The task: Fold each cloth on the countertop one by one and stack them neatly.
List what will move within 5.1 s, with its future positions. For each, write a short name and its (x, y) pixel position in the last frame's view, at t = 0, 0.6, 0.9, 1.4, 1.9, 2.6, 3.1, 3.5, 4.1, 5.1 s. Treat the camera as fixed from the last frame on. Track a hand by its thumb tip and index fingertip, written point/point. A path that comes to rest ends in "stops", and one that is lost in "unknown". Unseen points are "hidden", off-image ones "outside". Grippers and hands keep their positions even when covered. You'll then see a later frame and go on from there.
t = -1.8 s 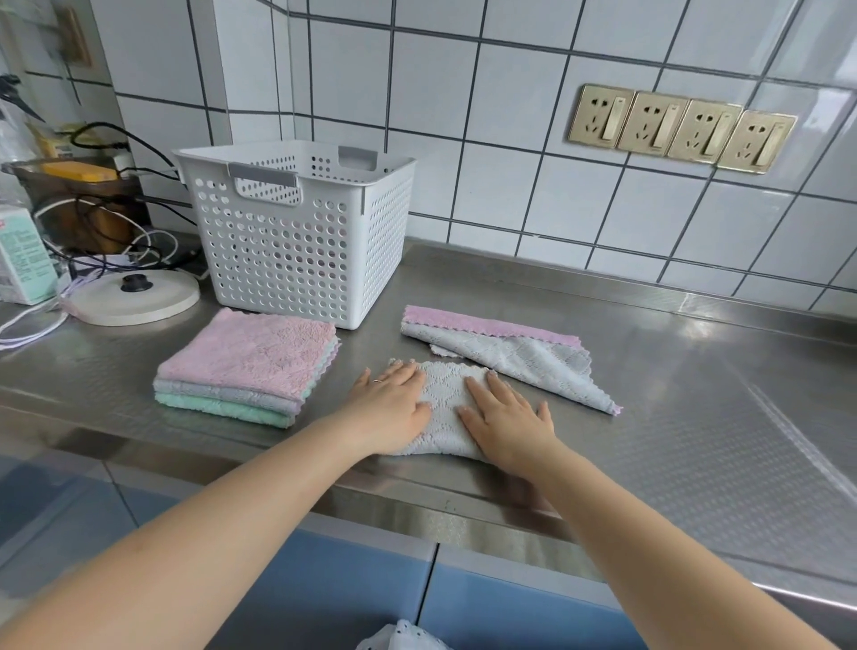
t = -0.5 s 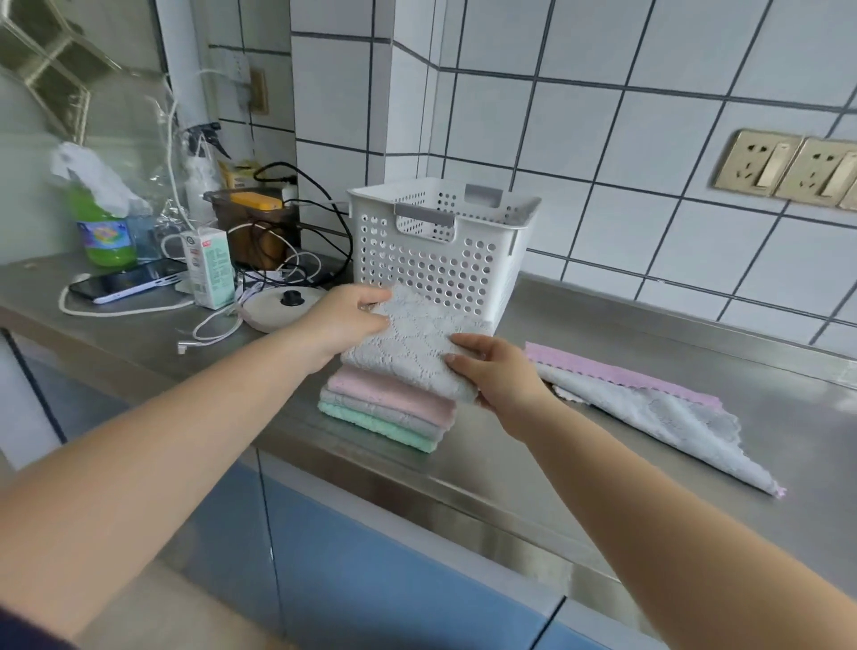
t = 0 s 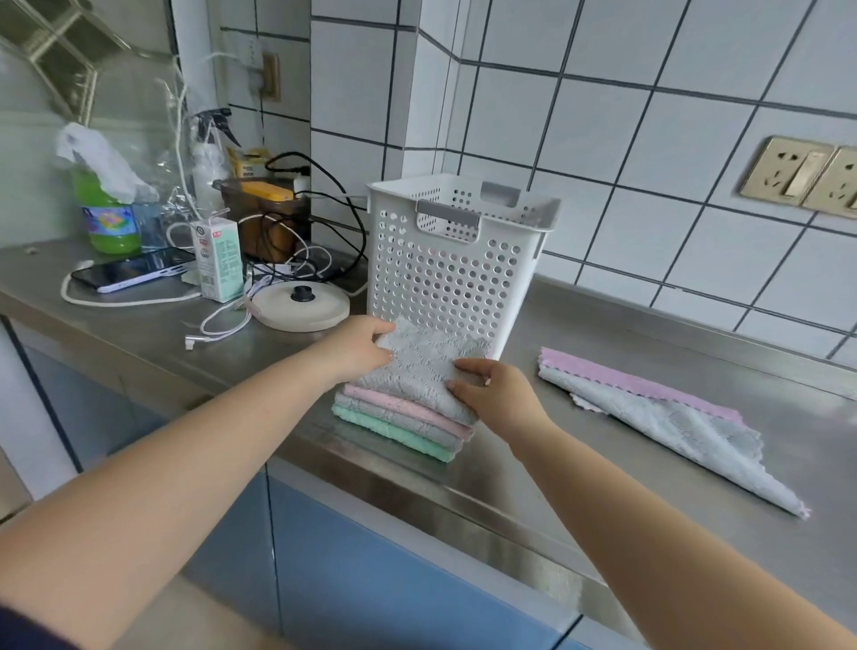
folded grey cloth: (422, 366) (432, 377) (398, 354) stops
pink and grey two-sided cloth: (669, 418) (669, 418) (669, 418) (650, 406) (677, 376) (711, 342) (708, 432) (738, 553) (712, 505) (697, 497)
left hand: (390, 355)/(395, 331) (434, 354)/(434, 324) (522, 353)/(534, 342) (581, 373)/(583, 365) (610, 284)/(609, 286) (625, 307)/(631, 308) (595, 431)/(594, 430) (620, 499)/(624, 487) (614, 419)/(611, 370) (679, 483)/(672, 439)
right hand: (448, 379)/(459, 355) (452, 367)/(454, 344) (550, 369)/(543, 356) (693, 413)/(683, 400) (749, 323)/(734, 324) (808, 361)/(796, 363) (813, 528)/(796, 515) outside (822, 501)/(834, 516) (686, 479)/(675, 451)

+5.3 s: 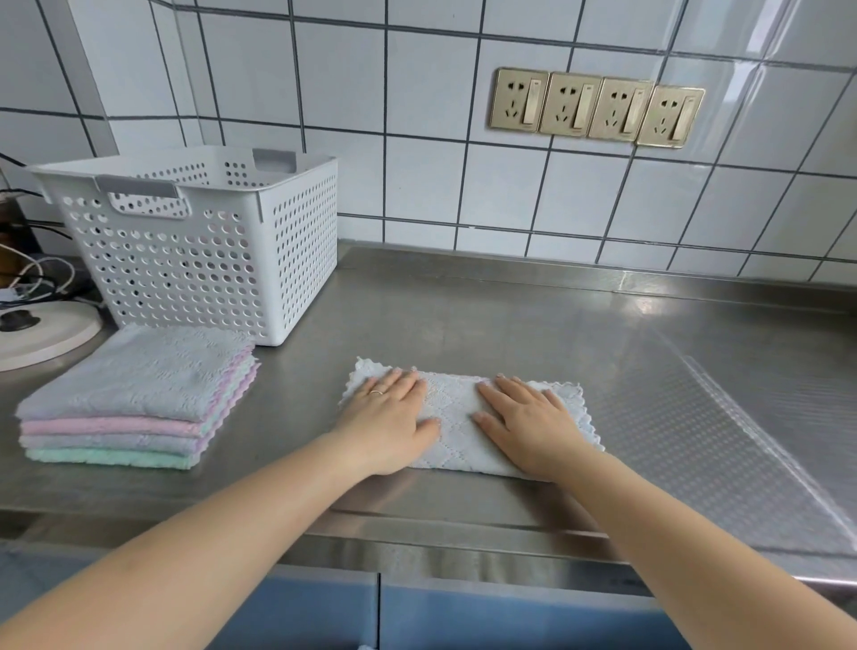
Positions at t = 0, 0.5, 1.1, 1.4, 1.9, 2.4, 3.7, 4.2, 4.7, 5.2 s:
pink and grey two-sided cloth: (458, 422) (464, 426) (469, 443) (466, 473) (475, 495) (487, 455) (475, 421) (479, 433) (460, 429) (202, 327)
left hand: (434, 412)/(423, 368) (409, 409)/(419, 388) (406, 474)/(415, 471) (385, 450)/(395, 447) (372, 596)/(447, 487) (429, 471)/(438, 397) (461, 421)/(462, 388) (455, 422)/(426, 372) (405, 402)/(403, 342) (133, 310)/(147, 260)
right hand: (476, 410)/(479, 379) (515, 404)/(508, 383) (495, 403)/(464, 403) (528, 444)/(498, 448) (548, 619)/(508, 489) (548, 459)/(576, 496) (476, 416)/(464, 403) (496, 427)/(514, 395) (503, 434)/(505, 384) (259, 323)/(281, 299)

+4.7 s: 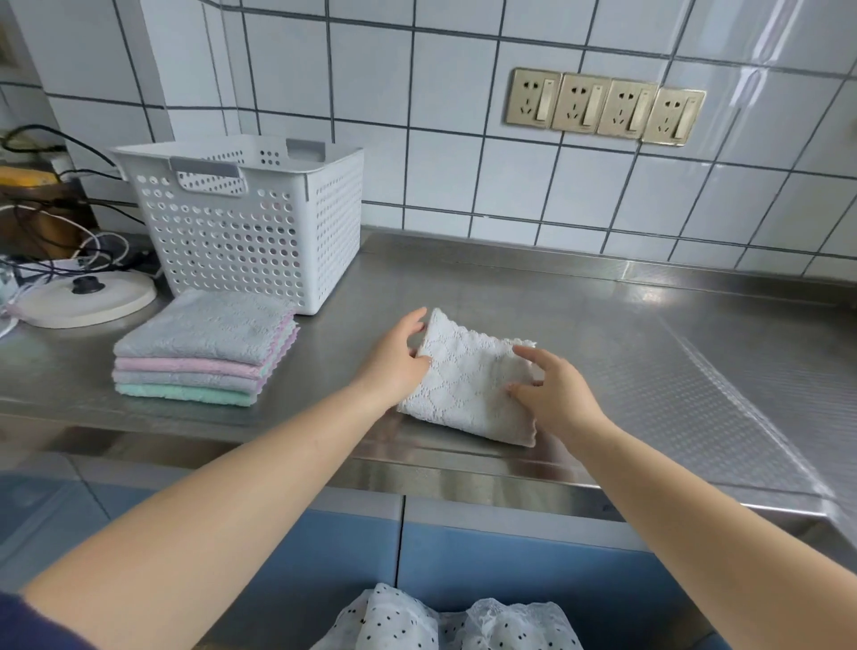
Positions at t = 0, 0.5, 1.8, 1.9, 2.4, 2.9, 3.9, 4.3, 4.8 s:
folded grey cloth: (208, 327) (208, 327) (208, 327) (208, 327) (188, 352) (282, 335) (467, 202) (409, 112) (253, 104)
pink and grey two-sided cloth: (471, 381) (255, 285) (224, 326) (226, 326) (217, 315) (298, 296) (464, 189) (407, 103) (272, 96)
stack of folded pink, grey and green cloths: (188, 379) (188, 379) (188, 379) (188, 379) (180, 379) (275, 359) (465, 212) (408, 122) (248, 114)
left hand: (424, 356)/(423, 305) (198, 268)/(207, 226) (201, 310)/(206, 286) (203, 311)/(208, 286) (173, 300)/(177, 312) (259, 298)/(278, 309) (443, 174)/(443, 181) (377, 92)/(378, 101) (236, 81)/(244, 96)
right hand: (510, 384)/(512, 343) (303, 282)/(318, 265) (237, 318)/(240, 311) (239, 324)/(248, 316) (245, 314)/(258, 344) (322, 292)/(323, 311) (490, 179)/(478, 197) (437, 90)/(424, 111) (295, 100)/(300, 115)

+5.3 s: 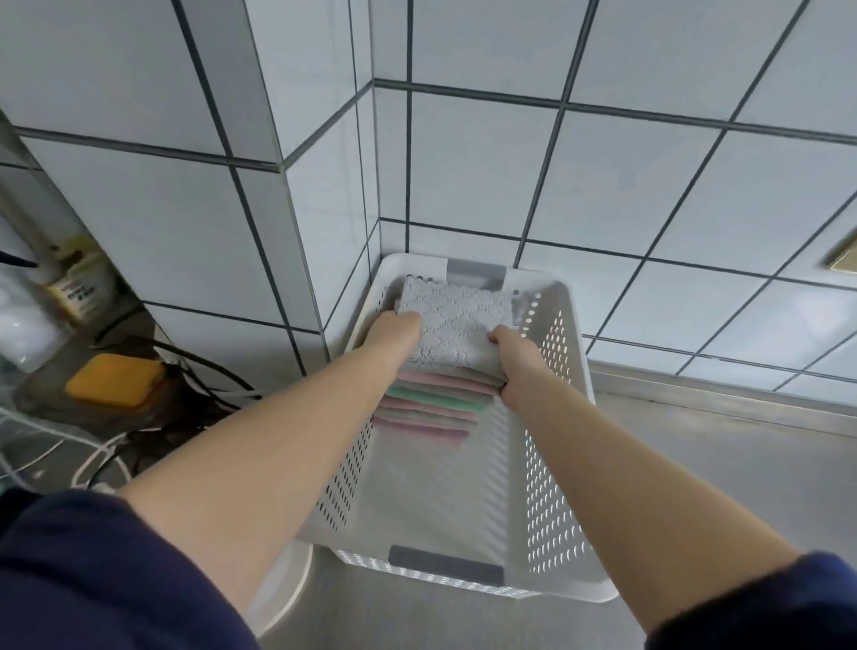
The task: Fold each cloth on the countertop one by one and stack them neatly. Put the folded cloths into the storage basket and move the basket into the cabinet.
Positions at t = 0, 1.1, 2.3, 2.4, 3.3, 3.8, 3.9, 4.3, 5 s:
pink and grey two-sided cloth: (453, 322) (447, 334) (428, 339) (428, 339) (428, 339) (428, 339) (428, 339) (428, 339) hidden
stack of folded pink, grey and green cloths: (439, 390) (443, 402) (437, 387) (436, 392) (410, 509) (410, 509) (410, 509) (410, 509) hidden
left hand: (408, 323)/(408, 328) (450, 340)/(444, 309) (375, 400)/(381, 330) (374, 399)/(381, 330) (428, 428)/(443, 391) (551, 568)/(586, 535) (558, 634)/(594, 613) outside unknown
right hand: (489, 335)/(485, 342) (495, 334)/(487, 353) (402, 419)/(402, 415) (396, 414)/(399, 411) (555, 422)/(538, 405) (720, 644)/(701, 609) outside unknown

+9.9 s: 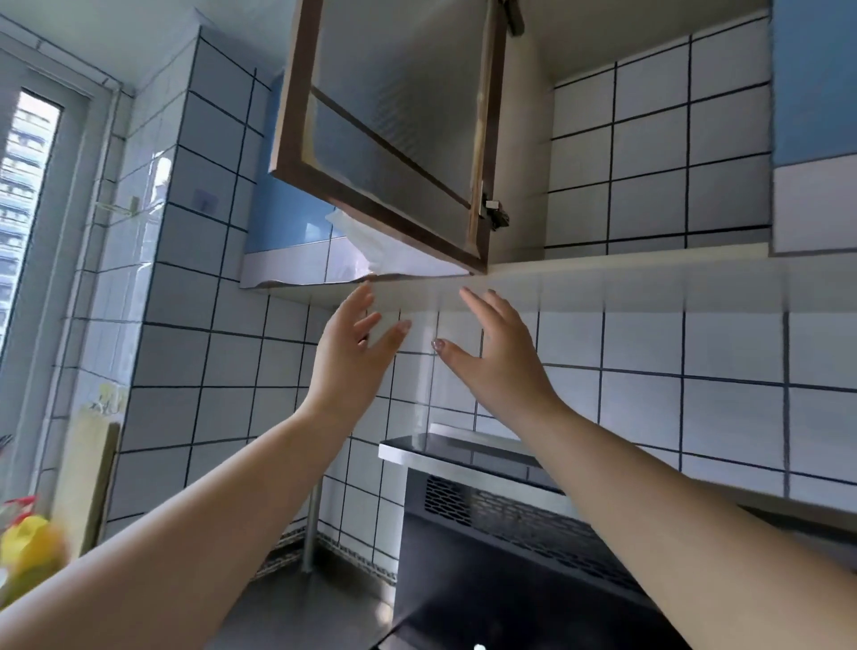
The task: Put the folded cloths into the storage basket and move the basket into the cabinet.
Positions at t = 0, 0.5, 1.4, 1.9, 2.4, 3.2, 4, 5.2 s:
left hand: (405, 321)/(369, 277) (547, 645)/(485, 556) unknown
right hand: (435, 334)/(461, 279) outside/(596, 557) unknown

